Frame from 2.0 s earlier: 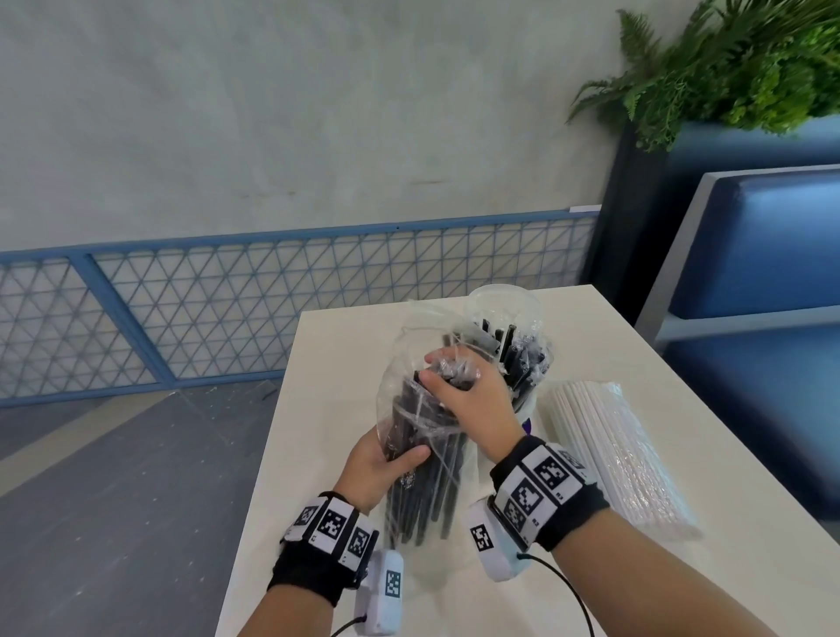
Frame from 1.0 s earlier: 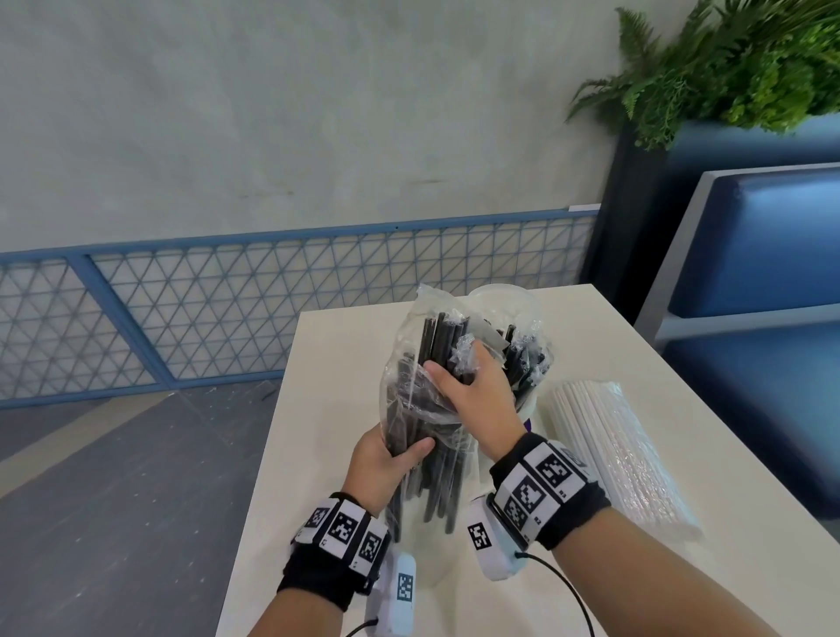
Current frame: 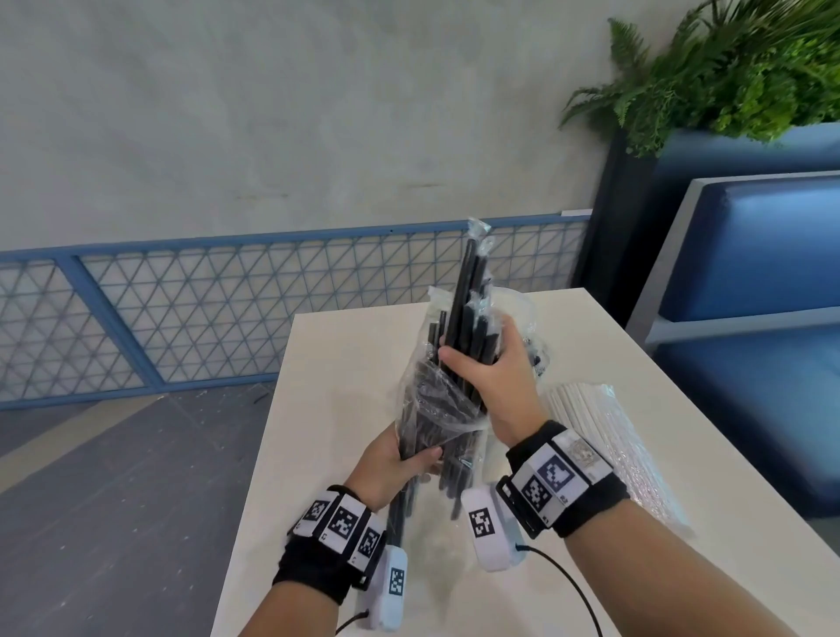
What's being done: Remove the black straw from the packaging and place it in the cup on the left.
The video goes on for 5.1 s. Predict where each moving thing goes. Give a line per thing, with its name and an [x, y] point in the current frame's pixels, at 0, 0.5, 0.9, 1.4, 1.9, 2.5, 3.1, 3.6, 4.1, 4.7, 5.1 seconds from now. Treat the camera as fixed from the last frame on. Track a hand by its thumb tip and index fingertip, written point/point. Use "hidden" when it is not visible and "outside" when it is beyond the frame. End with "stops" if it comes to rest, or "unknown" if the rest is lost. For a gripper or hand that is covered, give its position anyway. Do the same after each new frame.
clear plastic bag: [433, 427] [409, 449] [380, 432] [392, 391] [407, 387] [421, 415] [409, 410] [372, 431] [360, 435] [396, 485] [464, 553]
large bunch of black straws: [466, 348] [525, 299] [550, 253] [486, 341] [479, 373] [497, 388] stops
small bunch of black straws: [409, 433] [386, 428] [351, 417] [359, 390] [374, 391] [407, 377] [448, 363] [489, 327] [469, 360] [466, 367] [466, 367]
left hand: [437, 449]/[434, 428] [418, 454]/[403, 449] [373, 444]/[364, 440] [385, 397]/[381, 396] [400, 402]/[395, 399] [432, 432]/[417, 396] [375, 387]/[397, 412] [330, 417]/[352, 420] [311, 427]/[341, 427] [348, 471]/[372, 460] [413, 508]/[380, 467]
right hand: [435, 348]/[467, 315] [514, 272]/[526, 266] [525, 233]/[546, 224] [462, 337]/[481, 323] [474, 328]/[479, 331] [391, 392]/[399, 360] [434, 334]/[432, 338] [471, 294]/[476, 287] [429, 383]/[456, 353] [498, 504]/[495, 482] [522, 523]/[509, 510]

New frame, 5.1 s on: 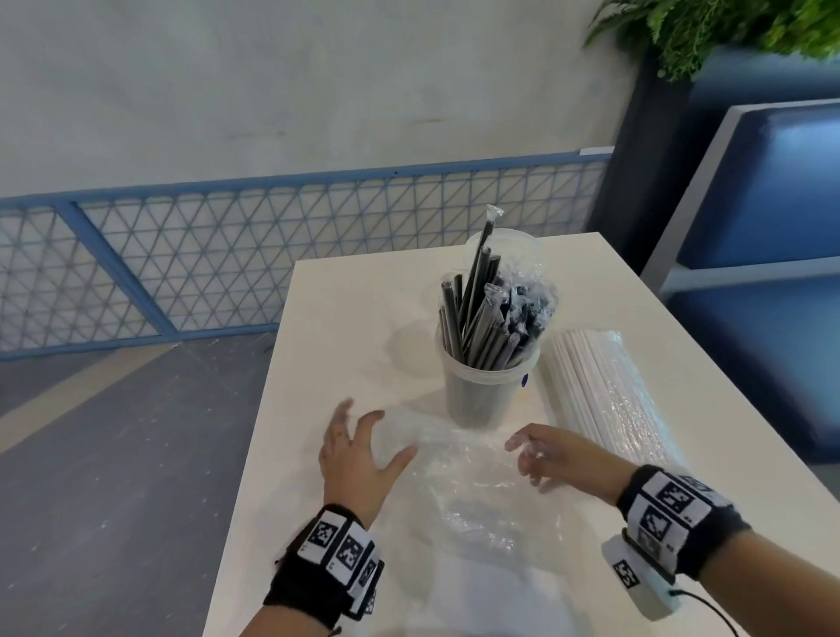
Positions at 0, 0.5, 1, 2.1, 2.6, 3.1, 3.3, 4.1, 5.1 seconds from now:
clear plastic bag: [459, 489] [449, 480] [437, 492] [474, 476] stops
large bunch of black straws: [499, 331] [499, 331] [499, 331] [499, 331] [499, 331] [495, 319] [492, 313] [507, 339] [506, 337]
clear plastic cup: [482, 386] [482, 386] [482, 386] [482, 386] [482, 386] [482, 386] [482, 386] [482, 386] [501, 395]
left hand: [411, 447]/[378, 408] [351, 440]/[375, 434] [449, 503]/[436, 457] [444, 536]/[410, 446] [472, 398]/[415, 298] [492, 371]/[477, 310] [499, 345]/[475, 298] [521, 326]/[499, 276] [504, 380]/[476, 301]
right hand: [518, 462]/[505, 450] [528, 470]/[521, 447] [464, 492]/[473, 444] [503, 549]/[522, 462] [545, 418]/[548, 351] [484, 356]/[523, 263] [478, 330]/[506, 263] [517, 299]/[501, 273] [567, 290]/[569, 273]

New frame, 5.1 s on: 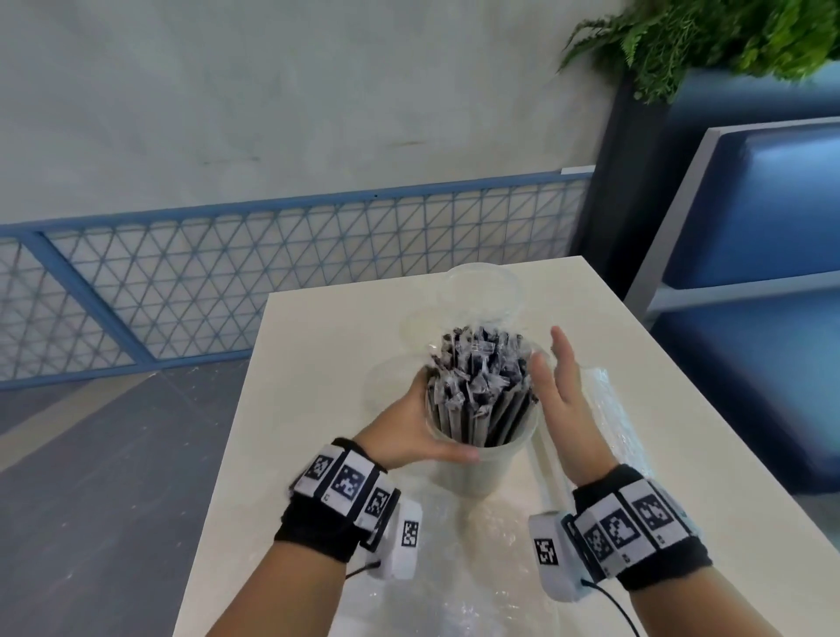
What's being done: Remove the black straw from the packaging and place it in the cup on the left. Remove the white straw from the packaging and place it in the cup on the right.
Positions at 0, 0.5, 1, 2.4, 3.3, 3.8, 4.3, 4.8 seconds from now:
large bunch of black straws: [480, 394] [413, 382] stops
clear plastic cup: [478, 457] [418, 448] [416, 441] stops
plastic pack of white straws: [610, 431] [610, 431] [610, 431] [610, 431] outside outside outside outside
left hand: [478, 447]/[447, 353] [424, 423]/[386, 370] unknown
right hand: [540, 354]/[546, 323] [459, 345]/[440, 339] unknown

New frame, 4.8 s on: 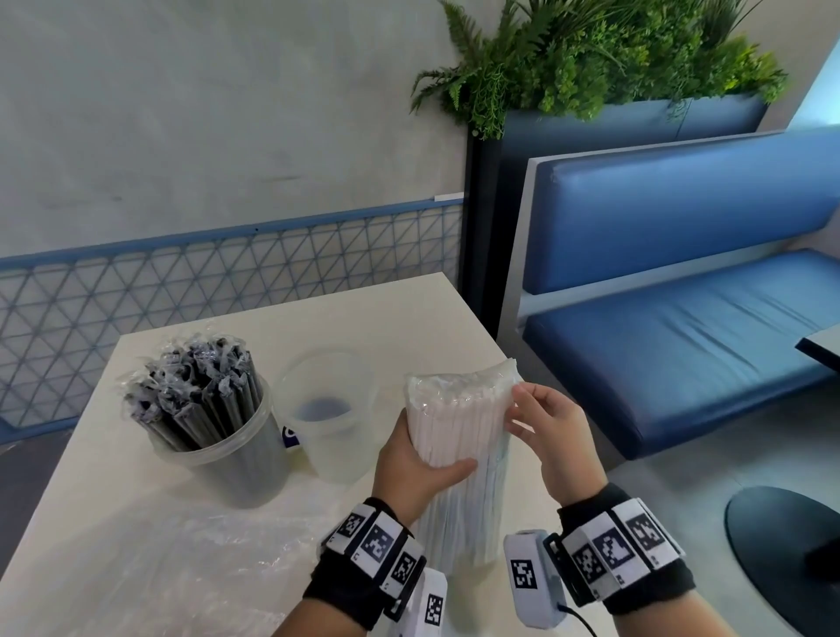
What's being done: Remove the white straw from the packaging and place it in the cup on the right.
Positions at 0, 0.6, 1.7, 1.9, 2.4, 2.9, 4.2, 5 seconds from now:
plastic pack of white straws: [459, 466] [456, 470] [458, 479] [462, 477] [454, 491] [440, 487] [428, 483] [426, 471]
left hand: [479, 463]/[438, 407] [472, 461]/[433, 409] [470, 443]/[431, 414] [475, 452]/[438, 419] [464, 475]/[427, 424] [452, 483]/[423, 427] [448, 491]/[424, 427] [443, 470]/[419, 409]
right hand: [516, 387]/[506, 388] [465, 416]/[477, 347] [459, 384]/[462, 379] [471, 344]/[475, 340] [469, 370]/[469, 369] [441, 386]/[424, 390] [430, 437]/[396, 416] [419, 402]/[400, 386]

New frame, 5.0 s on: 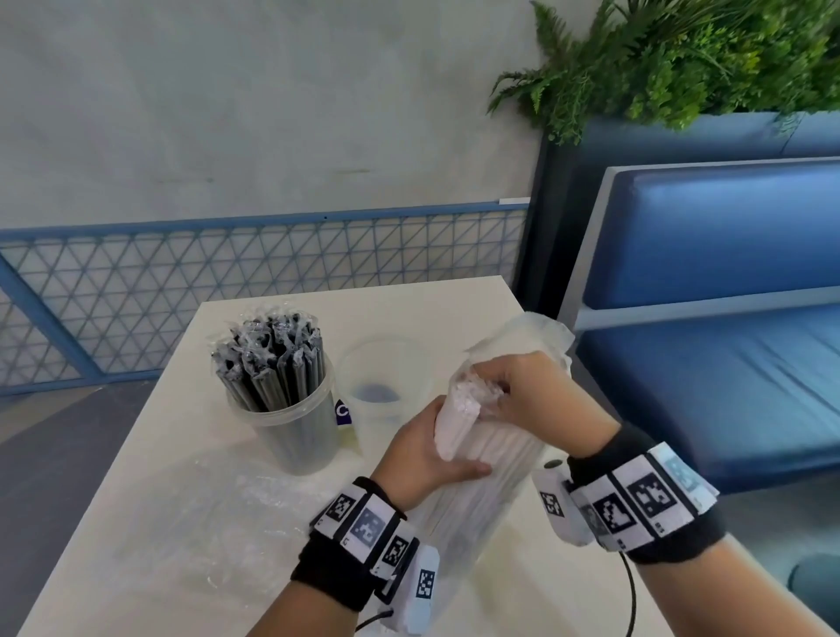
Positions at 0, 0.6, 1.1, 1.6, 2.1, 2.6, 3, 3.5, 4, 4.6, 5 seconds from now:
plastic pack of white straws: [479, 466] [354, 460] [346, 479] [354, 479] [342, 464] [342, 462] [343, 460] [329, 462] [319, 464] [325, 461] [327, 454]
bunch of white straws: [483, 401] [348, 361] [338, 350] [384, 299] [460, 234] [399, 345] [375, 344] stops
left hand: [496, 468]/[476, 405] [376, 444]/[342, 382] [364, 462]/[328, 413] [366, 460]/[336, 416] [338, 452]/[310, 417] [341, 455]/[309, 414] [345, 455]/[316, 412] [345, 458]/[303, 410] [337, 446]/[292, 408] [346, 446]/[298, 398] [348, 441]/[303, 400]
right hand: [479, 398]/[461, 379] [335, 357]/[379, 308] [348, 293]/[358, 312] [379, 275]/[384, 284] [435, 221]/[448, 223] [382, 336]/[408, 319] [352, 364]/[380, 338] [358, 379]/[342, 351] [329, 382]/[362, 407] [370, 406]/[352, 367] [346, 386]/[349, 359]

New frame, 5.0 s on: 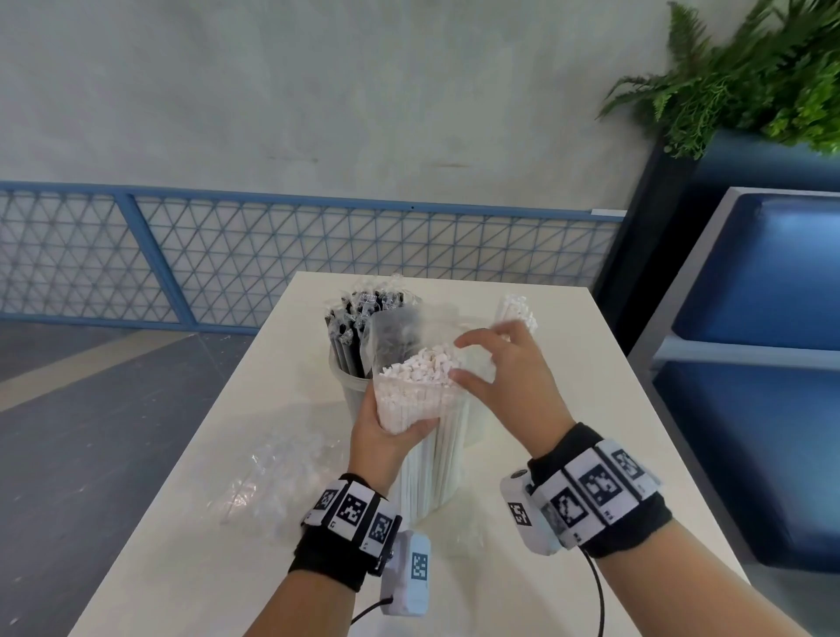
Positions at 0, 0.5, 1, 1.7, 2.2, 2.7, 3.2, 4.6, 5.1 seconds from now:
bunch of white straws: hidden hidden [455, 393] [482, 350] [480, 343] [511, 297] [562, 240] [496, 354] [496, 354]
left hand: [440, 420]/[404, 373] [452, 422]/[426, 374] [451, 424]/[414, 372] [449, 424]/[412, 369] [446, 421]/[410, 368] [441, 414]/[405, 365] [423, 410]/[380, 371] [443, 429]/[410, 375] [443, 421]/[404, 370]
right hand: [451, 367]/[456, 342] [449, 406]/[461, 350] [431, 405]/[449, 368] [463, 301]/[472, 307] [449, 336]/[460, 323] [467, 313]/[476, 304] [521, 246]/[524, 248] [420, 407]/[430, 365] [433, 379]/[439, 358]

